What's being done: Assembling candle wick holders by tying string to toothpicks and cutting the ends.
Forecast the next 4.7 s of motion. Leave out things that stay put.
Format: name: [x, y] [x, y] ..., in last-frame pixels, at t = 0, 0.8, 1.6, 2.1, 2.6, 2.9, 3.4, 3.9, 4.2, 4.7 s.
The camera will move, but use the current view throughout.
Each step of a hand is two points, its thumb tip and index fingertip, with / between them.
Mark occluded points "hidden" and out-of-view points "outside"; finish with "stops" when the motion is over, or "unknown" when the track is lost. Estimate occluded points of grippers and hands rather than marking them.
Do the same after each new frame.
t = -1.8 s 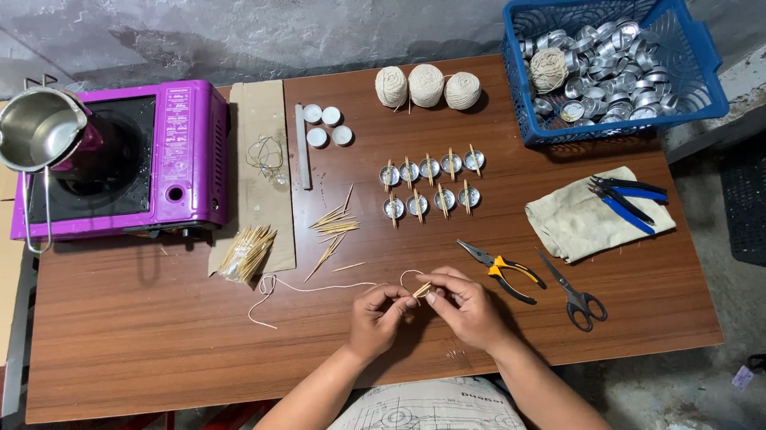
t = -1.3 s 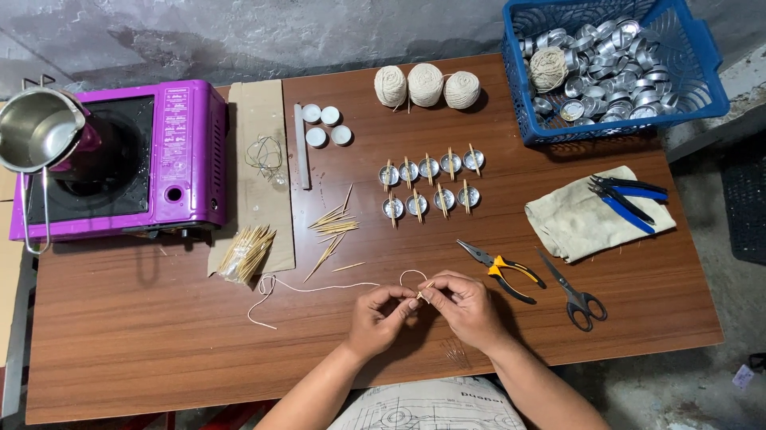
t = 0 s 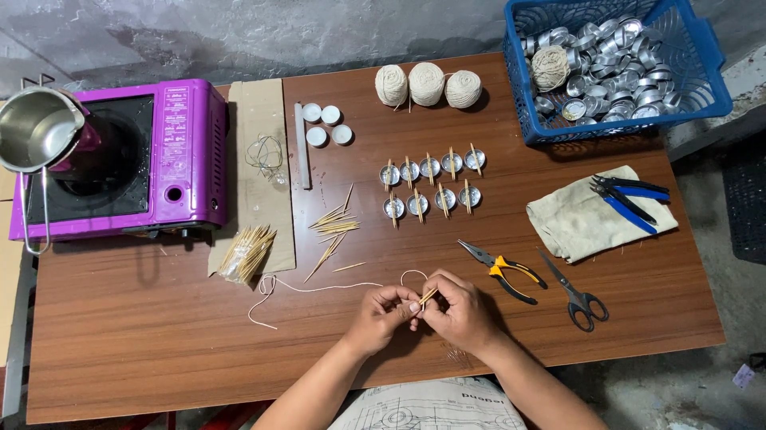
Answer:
thin wire coil: [457, 352] [457, 352] [457, 352] [442, 347] [427, 343] [418, 340] [432, 352] [444, 341] [451, 339] [454, 335]
right hand: [432, 299]/[430, 302] [422, 296]/[416, 295] [462, 271]/[450, 266] [445, 294]/[443, 291] [431, 294]/[427, 291] [429, 296]/[422, 291] [428, 305]/[427, 302] [427, 305]/[424, 305] [430, 306]/[426, 307] [431, 307]/[430, 309]

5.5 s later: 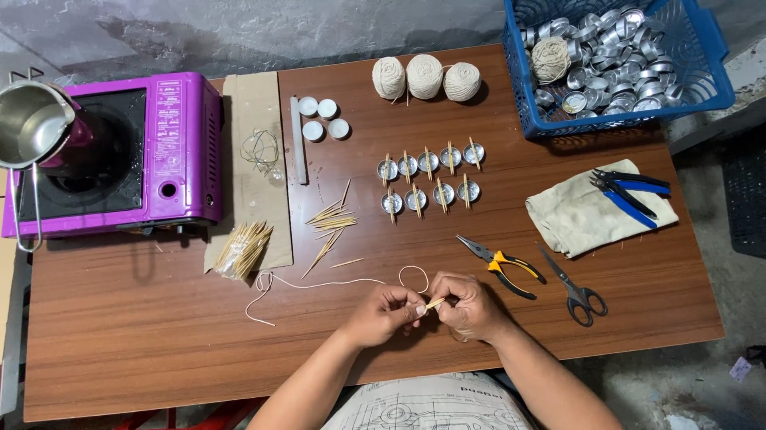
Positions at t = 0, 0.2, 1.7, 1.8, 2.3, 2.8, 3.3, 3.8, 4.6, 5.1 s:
toothpick bundle with short wick: [433, 303] [434, 301] [420, 286] stops
black-handled scissors: [573, 291] [573, 291] [573, 291] [573, 291] [573, 291] [576, 294] [585, 323] [473, 339] [463, 337] [465, 337]
thin wire coil: [460, 331] [460, 330] [450, 323] [450, 323] [447, 323] [447, 324] [448, 323] [446, 321] [446, 321] [439, 351]
left hand: [426, 310]/[426, 312] [425, 307]/[426, 309] [413, 293]/[411, 298] stops
right hand: [432, 303]/[436, 308] [434, 300]/[436, 307] [430, 289]/[426, 291] [430, 292]/[427, 293] [560, 298]/[560, 275] [579, 314]/[588, 282] [590, 341]/[587, 307] [497, 365]/[465, 344] [472, 358]/[452, 342] [467, 356]/[452, 339]

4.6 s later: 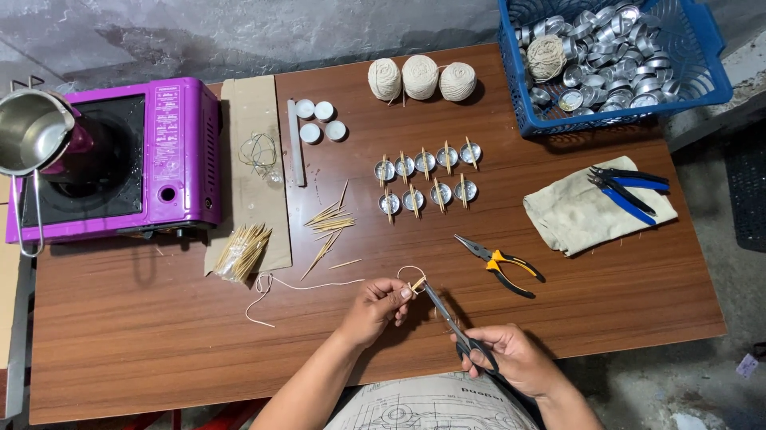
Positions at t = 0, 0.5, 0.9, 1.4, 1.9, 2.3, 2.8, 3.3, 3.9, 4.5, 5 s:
toothpick bundle with short wick: [416, 284] [415, 282] [411, 281] [409, 279] [409, 288] [397, 255] [370, 207] [393, 233] [398, 234] [393, 236] [375, 241]
black-handled scissors: [461, 334] [463, 335] [572, 274] [578, 291] [581, 303] stops
yellow and black needle-nose pliers: [494, 260] [494, 260] [494, 260] [494, 260] [494, 260] [501, 253] [470, 204] [456, 236] [455, 234] [448, 234] [436, 238]
thin wire coil: [445, 319] [438, 348] stops
left hand: [409, 292]/[408, 303] [407, 291]/[406, 300] [403, 290]/[406, 297] [401, 289]/[404, 296] [403, 293]/[403, 299] [387, 262]/[390, 266] [363, 214]/[371, 224] [381, 241]/[388, 252] [386, 242]/[393, 253] [384, 242]/[389, 252] [376, 241]/[382, 242]
right hand: [470, 356]/[451, 340] [466, 353]/[452, 337] [572, 301]/[576, 275] [581, 312]/[589, 289] [492, 283]/[497, 262] [507, 264]/[502, 275] [495, 209]/[497, 220] [475, 232]/[478, 245] [472, 230]/[477, 241] [456, 232]/[469, 244] [441, 223]/[449, 249]

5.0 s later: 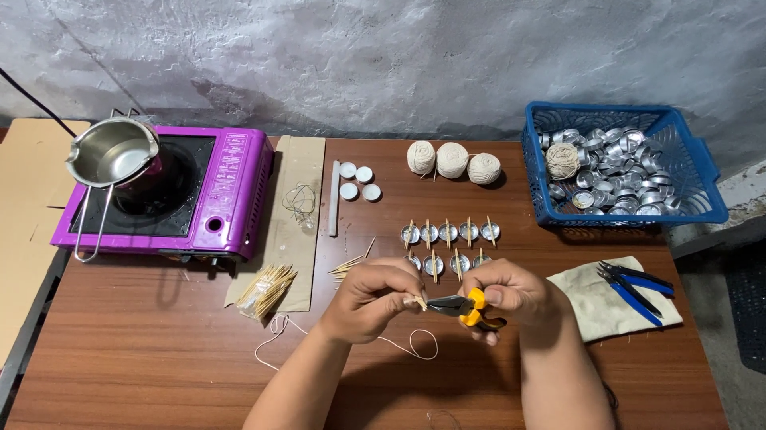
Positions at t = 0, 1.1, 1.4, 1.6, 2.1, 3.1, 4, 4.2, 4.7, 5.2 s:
toothpick bundle with short wick: [419, 301] [401, 262] [409, 223] [401, 224] [404, 251] [403, 253] [404, 240] [402, 240] [394, 242] [396, 251]
yellow and black needle-nose pliers: [472, 307] [468, 274] [456, 250] [446, 254] [452, 268] [448, 276] [454, 261] [453, 265] [448, 266] [445, 269]
left hand: [421, 300]/[424, 302] [386, 261]/[395, 268] [397, 241]/[399, 236] [405, 242]/[397, 235] [420, 261]/[410, 253] [346, 222]/[405, 220] [409, 241]/[409, 236] [399, 234]/[410, 229] [363, 222]/[403, 227] [338, 242]/[393, 216]
right hand: [480, 294]/[480, 319] [473, 268]/[478, 290] [462, 242]/[460, 268] [453, 249]/[449, 271] [456, 261]/[456, 285] [452, 271]/[458, 293] [457, 257]/[460, 281] [455, 261]/[461, 284] [451, 263]/[455, 284] [449, 264]/[457, 285]

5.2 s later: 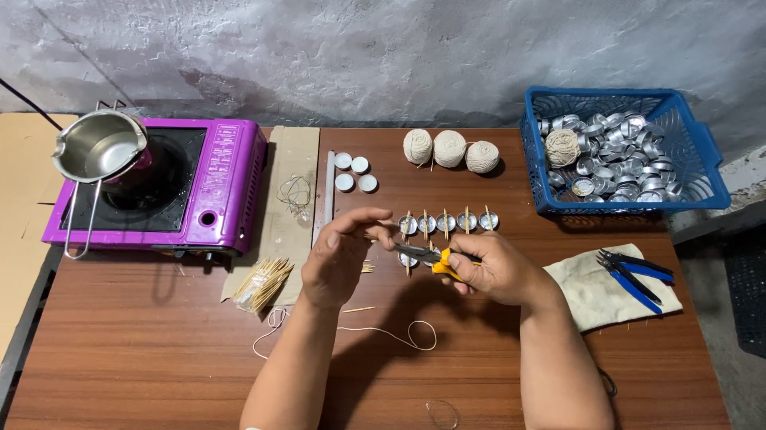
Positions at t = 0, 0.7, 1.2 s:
left hand: [330, 236]/[387, 209] [354, 235]/[389, 202] [351, 234]/[396, 204]

